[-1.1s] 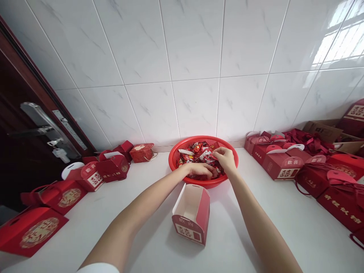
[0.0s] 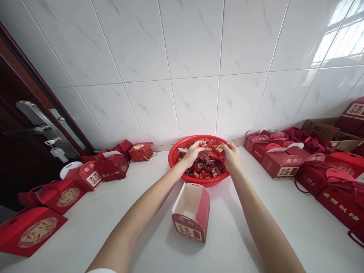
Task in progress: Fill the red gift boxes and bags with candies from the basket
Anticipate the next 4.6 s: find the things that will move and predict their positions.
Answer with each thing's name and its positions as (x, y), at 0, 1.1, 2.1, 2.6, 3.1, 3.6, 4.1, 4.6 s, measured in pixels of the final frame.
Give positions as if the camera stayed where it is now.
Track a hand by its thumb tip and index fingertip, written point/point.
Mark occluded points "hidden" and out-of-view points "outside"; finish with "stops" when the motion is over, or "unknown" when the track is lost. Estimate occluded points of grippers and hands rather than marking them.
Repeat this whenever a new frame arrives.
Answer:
handful of red wrapped candies: (219, 152) (220, 150) (219, 151) (214, 152) (217, 152) (218, 154) (217, 149) (212, 158)
left hand: (206, 148)/(206, 144) (203, 180)/(207, 179) (211, 157)/(205, 158) (212, 159)/(205, 152) (199, 156)/(204, 157) (199, 173)/(197, 169) (199, 155)/(198, 151) (198, 176)/(196, 174)
right hand: (219, 144)/(223, 146) (214, 146)/(217, 147) (219, 139)/(216, 145) (208, 147)/(208, 150) (213, 141)/(216, 146) (213, 141)/(215, 146) (214, 139)/(212, 143) (198, 152)/(200, 155)

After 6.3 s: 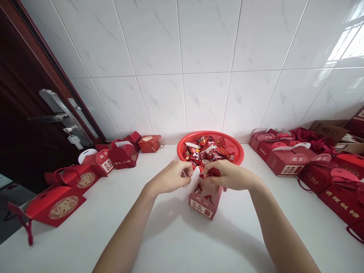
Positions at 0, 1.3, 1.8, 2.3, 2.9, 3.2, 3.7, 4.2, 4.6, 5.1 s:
pinkish-red gift box with double-happiness label: (205, 196) (205, 196) (203, 197) (208, 202) (208, 206) (207, 203) (215, 201) (214, 200) (241, 205) (252, 148)
handful of red wrapped candies: (212, 174) (205, 195) (205, 195) hidden hidden hidden hidden hidden hidden hidden
left hand: (187, 181)/(187, 179) (188, 181)/(188, 180) (197, 188)/(198, 188) (207, 210)/(213, 195) (205, 207)/(209, 204) (206, 200)/(198, 187) (217, 201)/(206, 192) (223, 194)/(212, 193) (225, 199)/(222, 189) (208, 187)/(208, 180)
right hand: (210, 181)/(206, 183) (209, 165)/(210, 168) (216, 185)/(214, 180) (211, 186)/(213, 177) (215, 185)/(216, 181) (213, 196)/(217, 193) (218, 196)/(225, 190) (209, 207)/(215, 192) (241, 197)/(243, 192) (246, 145)/(253, 140)

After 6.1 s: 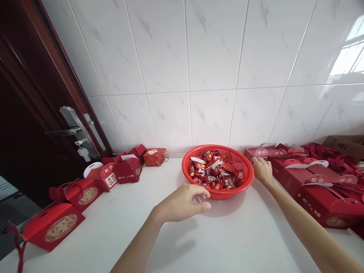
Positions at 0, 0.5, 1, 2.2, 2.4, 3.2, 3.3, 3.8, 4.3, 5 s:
dark red gift box with ribbon handle: (128, 170) (128, 170) (128, 170) (130, 170) (141, 181) (221, 235) (221, 237) (215, 238) (211, 230) (207, 227)
left hand: (210, 207)/(210, 201) (211, 210)/(211, 204) (217, 217)/(216, 211) (129, 169)/(129, 173) (139, 173)/(142, 174) (226, 253)/(221, 270) (224, 254)/(220, 271) (214, 251)/(207, 225) (210, 244)/(203, 214) (189, 207)/(199, 197)
right hand: (252, 162)/(251, 162) (247, 164)/(246, 165) (252, 155)/(258, 163) (216, 176)/(227, 185) (216, 176)/(228, 185) (227, 234)/(229, 231) (233, 234)/(232, 231) (242, 231)/(236, 218) (237, 232)/(235, 221) (234, 233)/(233, 221)

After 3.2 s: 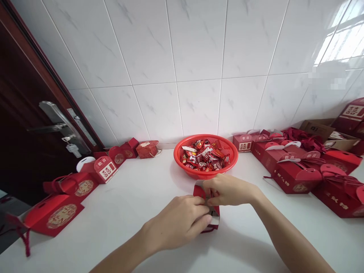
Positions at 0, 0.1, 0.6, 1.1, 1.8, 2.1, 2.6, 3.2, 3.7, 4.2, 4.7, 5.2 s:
dark red gift box with ribbon handle: (208, 206) (207, 207) (203, 210) (200, 204) (197, 202) (196, 204) (200, 200) stops
left hand: (209, 216)/(205, 228) (208, 217)/(204, 229) (200, 217)/(195, 200) (197, 213)/(192, 192) (180, 187)/(189, 179) (175, 195)/(182, 180) (181, 195)/(184, 179) (189, 159)/(192, 160) (205, 174)/(203, 171) (204, 176)/(207, 174) (203, 176)/(204, 176) (199, 174)/(203, 173)
right hand: (211, 204)/(213, 201) (216, 203)/(215, 201) (225, 201)/(220, 192) (221, 203)/(219, 195) (218, 203)/(218, 195) (218, 203)/(216, 193) (220, 188)/(216, 182) (215, 160)/(217, 163) (219, 143)/(220, 144) stops

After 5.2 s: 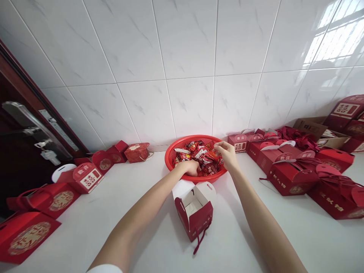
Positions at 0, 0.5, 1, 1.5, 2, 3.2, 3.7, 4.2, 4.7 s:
handful of red wrapped candies: hidden hidden hidden (204, 153) (204, 152) (205, 153) (213, 149) (220, 150) (220, 150)
left hand: (192, 180)/(197, 178) (194, 179)/(197, 179) (200, 169)/(202, 166) (203, 161)/(204, 153) (204, 155)/(202, 157) (203, 155)/(202, 150) (200, 153)/(202, 150) (210, 172)/(214, 166) (201, 175)/(199, 170)
right hand: (214, 146)/(215, 147) (214, 147)/(215, 148) (211, 148)/(212, 149) (204, 158)/(200, 151) (205, 154)/(206, 154) (204, 150)/(206, 149) (212, 143)/(215, 144) (219, 143)/(221, 144) (219, 144)/(221, 144)

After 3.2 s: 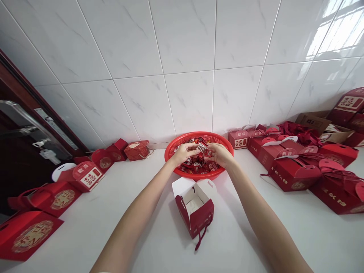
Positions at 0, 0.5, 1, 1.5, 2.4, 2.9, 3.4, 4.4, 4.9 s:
handful of red wrapped candies: (205, 149) (213, 146) (220, 147) (221, 147) (222, 147) (220, 147) (220, 147) (218, 146) (215, 147)
left hand: (203, 152)/(202, 147) (200, 150)/(202, 147) (210, 169)/(215, 163) (201, 172)/(199, 166) (205, 172)/(207, 168) (207, 172)/(205, 167) (203, 171)/(206, 164) (205, 150)/(206, 138) (206, 146)/(204, 142)
right hand: (204, 147)/(206, 146) (212, 140)/(215, 141) (219, 140)/(221, 141) (220, 140)/(222, 141) (220, 141)/(222, 141) (219, 141)/(220, 140) (219, 141)/(220, 141) (216, 139)/(218, 139) (216, 142)/(215, 139)

